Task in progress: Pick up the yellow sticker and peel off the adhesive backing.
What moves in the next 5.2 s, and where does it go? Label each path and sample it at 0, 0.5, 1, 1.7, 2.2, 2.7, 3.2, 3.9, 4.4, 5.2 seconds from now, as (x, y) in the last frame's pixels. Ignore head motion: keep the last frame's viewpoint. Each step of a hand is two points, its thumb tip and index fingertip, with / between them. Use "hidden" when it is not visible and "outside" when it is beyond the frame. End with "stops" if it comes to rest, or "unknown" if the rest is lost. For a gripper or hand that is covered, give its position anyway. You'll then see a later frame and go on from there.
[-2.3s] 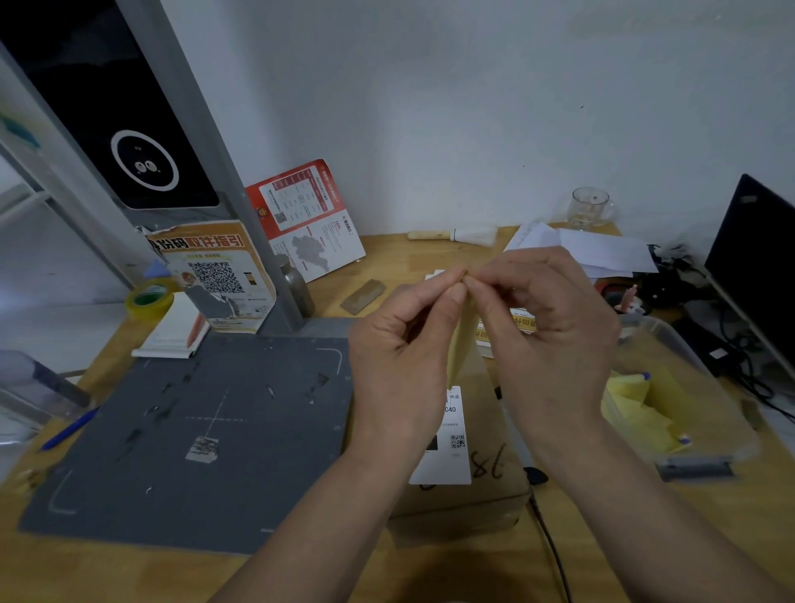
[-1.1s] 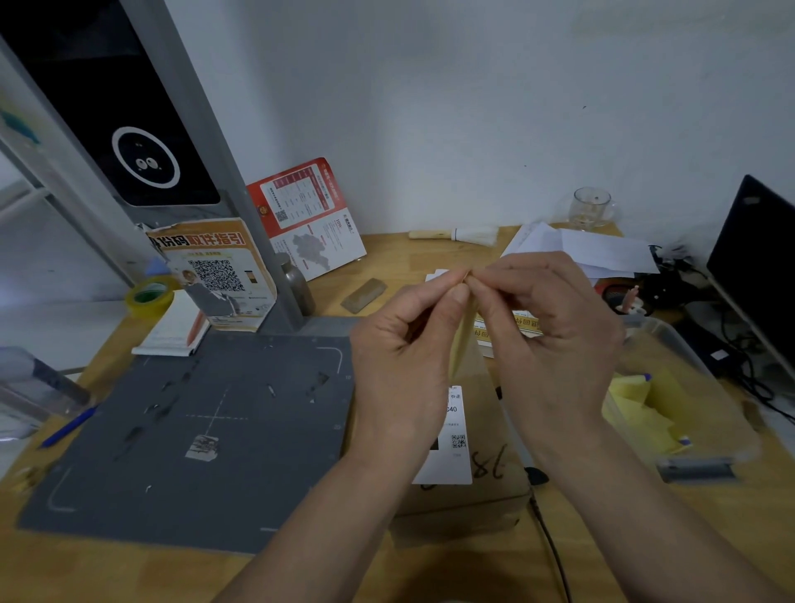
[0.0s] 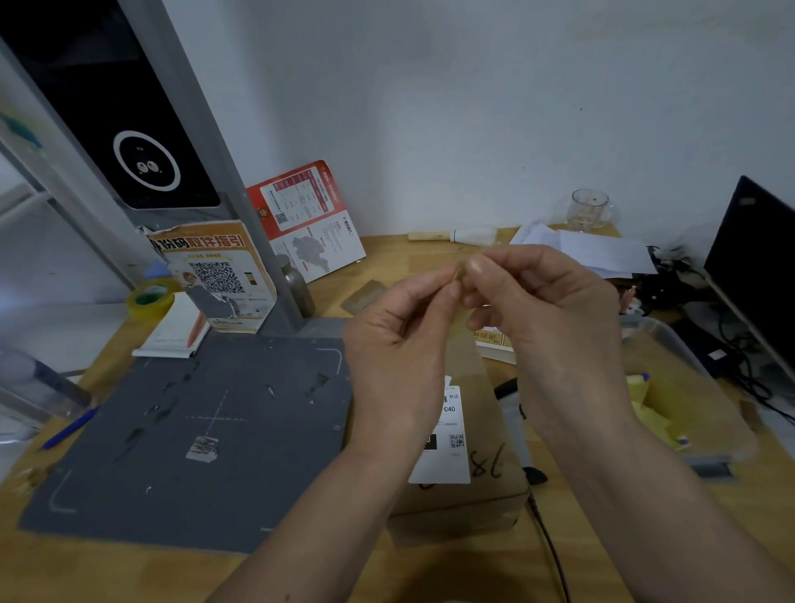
yellow printed sticker: (461, 305) (462, 318) (459, 316) (464, 306) (439, 286) (430, 321) (425, 316) (437, 318) (445, 302) (458, 313)
pale yellow backing paper: (458, 305) (460, 321) (458, 316) (463, 306) (439, 286) (430, 321) (425, 316) (437, 318) (445, 302) (455, 313)
left hand: (459, 286)/(464, 262) (459, 292)/(466, 268) (455, 296)/(456, 271) (471, 293)/(469, 265) (429, 279)/(408, 250) (442, 297)/(431, 270) (419, 275)/(417, 268) (439, 296)/(426, 277) (450, 297)/(443, 251) (448, 297)/(462, 269)
right hand: (469, 266)/(472, 260) (462, 277)/(468, 268) (460, 284)/(460, 279) (466, 287)/(464, 289) (485, 274)/(483, 278) (447, 284)/(450, 288) (463, 279)/(458, 291) (453, 293)/(449, 299) (449, 280)/(444, 287) (458, 285)/(454, 286)

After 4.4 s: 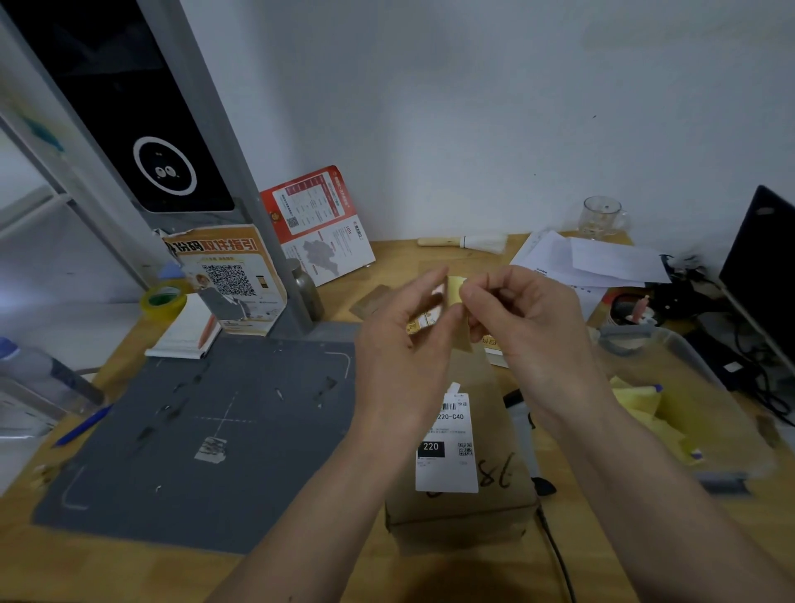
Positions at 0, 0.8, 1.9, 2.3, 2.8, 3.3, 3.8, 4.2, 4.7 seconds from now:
yellow printed sticker: (457, 311) (470, 322) (470, 323) (468, 322) (465, 322) (472, 314) (475, 307) (476, 291) (476, 288)
pale yellow backing paper: (457, 311) (466, 322) (466, 323) (464, 322) (462, 322) (468, 314) (472, 307) (476, 286) (476, 283)
left hand: (462, 306)/(456, 260) (460, 306)/(474, 279) (460, 307)/(472, 284) (457, 307)/(469, 283) (450, 291)/(464, 297) (453, 292)/(464, 299) (454, 303)/(466, 314) (452, 299)/(464, 304) (452, 295)/(466, 304)
right hand: (461, 289)/(456, 296) (470, 294)/(466, 295) (471, 296)/(467, 297) (467, 295)/(464, 296) (459, 300)/(458, 304) (461, 308)/(460, 312) (462, 315)/(463, 315) (459, 306)/(456, 316) (471, 302)/(459, 313)

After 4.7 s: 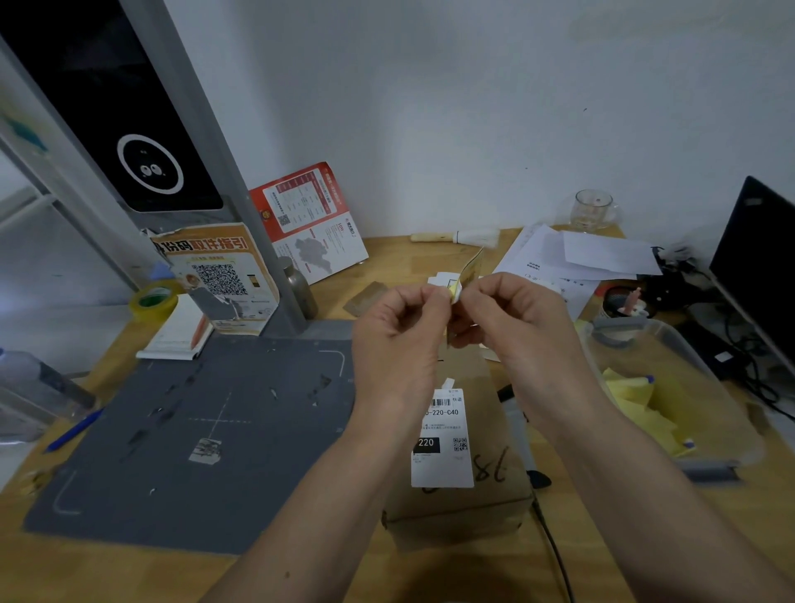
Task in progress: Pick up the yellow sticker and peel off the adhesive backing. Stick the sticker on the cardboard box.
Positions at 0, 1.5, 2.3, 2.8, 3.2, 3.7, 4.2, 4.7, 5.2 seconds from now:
yellow printed sticker: (467, 283) (444, 308) (418, 307) (492, 307) (596, 303) (714, 301) (758, 304) (680, 309) (532, 313)
pale yellow backing paper: (467, 279) (418, 306) (388, 301) (457, 299) (535, 290) (594, 303) (662, 372) (688, 391) hidden
left hand: (443, 291)/(457, 299) (419, 295)/(420, 298) (395, 309)/(387, 320) (452, 302)/(468, 298) (518, 291)/(529, 293) (580, 311)/(584, 309) (680, 370)/(650, 357) (674, 336)/(652, 311) (525, 330)/(519, 337)
right hand: (463, 297)/(450, 308) (443, 307)/(445, 315) (425, 309)/(418, 312) (503, 304)/(501, 303) (620, 305)/(626, 302) (744, 309)/(760, 311) (780, 311)/(787, 319) (691, 311)/(703, 322) (570, 317)/(580, 306)

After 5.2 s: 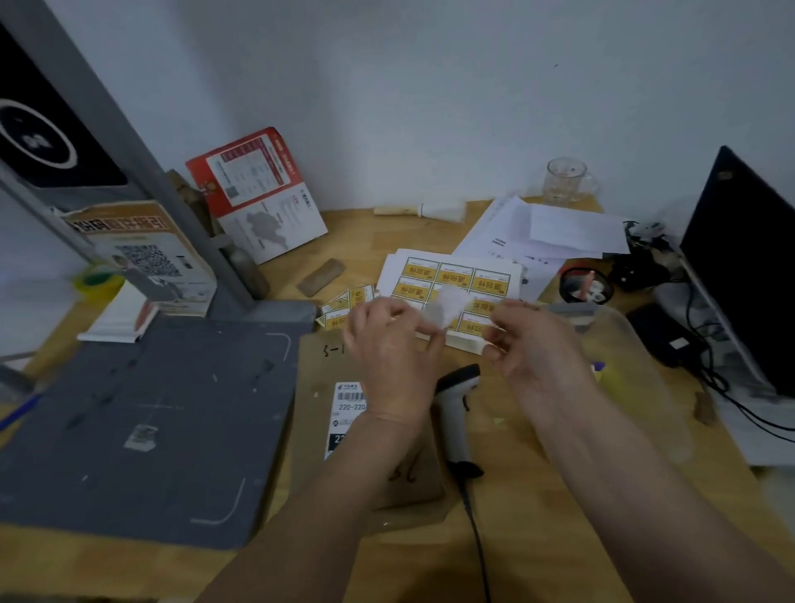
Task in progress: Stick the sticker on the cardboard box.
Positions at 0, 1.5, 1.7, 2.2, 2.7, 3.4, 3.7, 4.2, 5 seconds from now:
yellow printed sticker: (447, 308) (369, 334) (371, 338) (373, 340) (377, 340) (368, 339) (368, 340) (370, 340) (373, 343)
left hand: (442, 326)/(432, 335) (335, 352)/(343, 342) (342, 358)/(350, 349) (375, 370)/(374, 332) (368, 363)/(358, 324) (359, 367)/(371, 337) (353, 369)/(369, 342) (362, 371)/(371, 339) (346, 351)/(319, 322)
right hand: (486, 314)/(497, 302) (387, 331)/(390, 338) (391, 334)/(392, 343) (395, 338)/(395, 353) (386, 355)/(401, 355) (350, 393)/(383, 349) (344, 379)/(370, 338) (356, 365)/(386, 326) (381, 366)/(394, 359)

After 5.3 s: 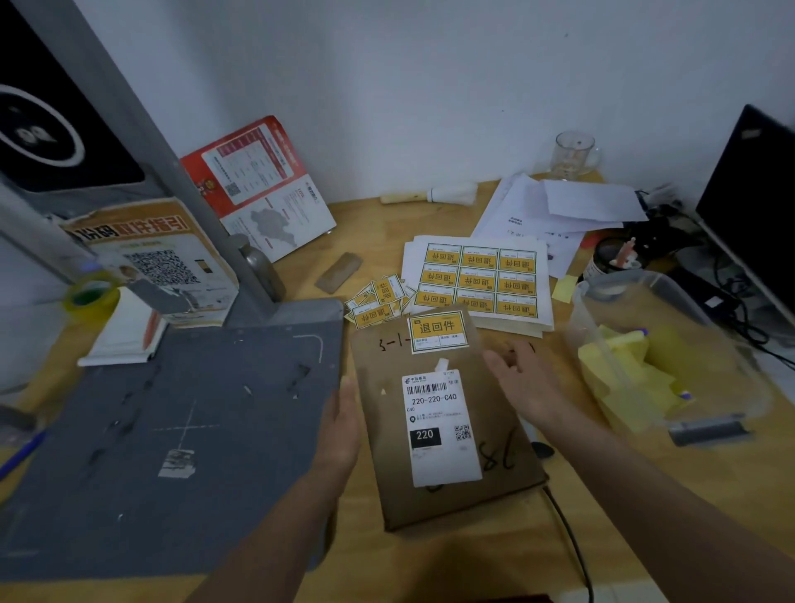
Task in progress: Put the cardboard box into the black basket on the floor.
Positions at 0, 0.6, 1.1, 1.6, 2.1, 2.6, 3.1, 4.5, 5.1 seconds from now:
yellow printed sticker: (437, 331) (439, 309) (544, 254) outside hidden hidden hidden hidden hidden
cardboard box with shipping label: (445, 416) (428, 395) (492, 345) outside hidden hidden hidden hidden hidden
left hand: (347, 375)/(354, 383) (354, 384)/(395, 406) (421, 346)/(424, 327) outside unknown
right hand: (484, 349)/(497, 338) (490, 351)/(473, 382) (582, 321)/(527, 332) unknown

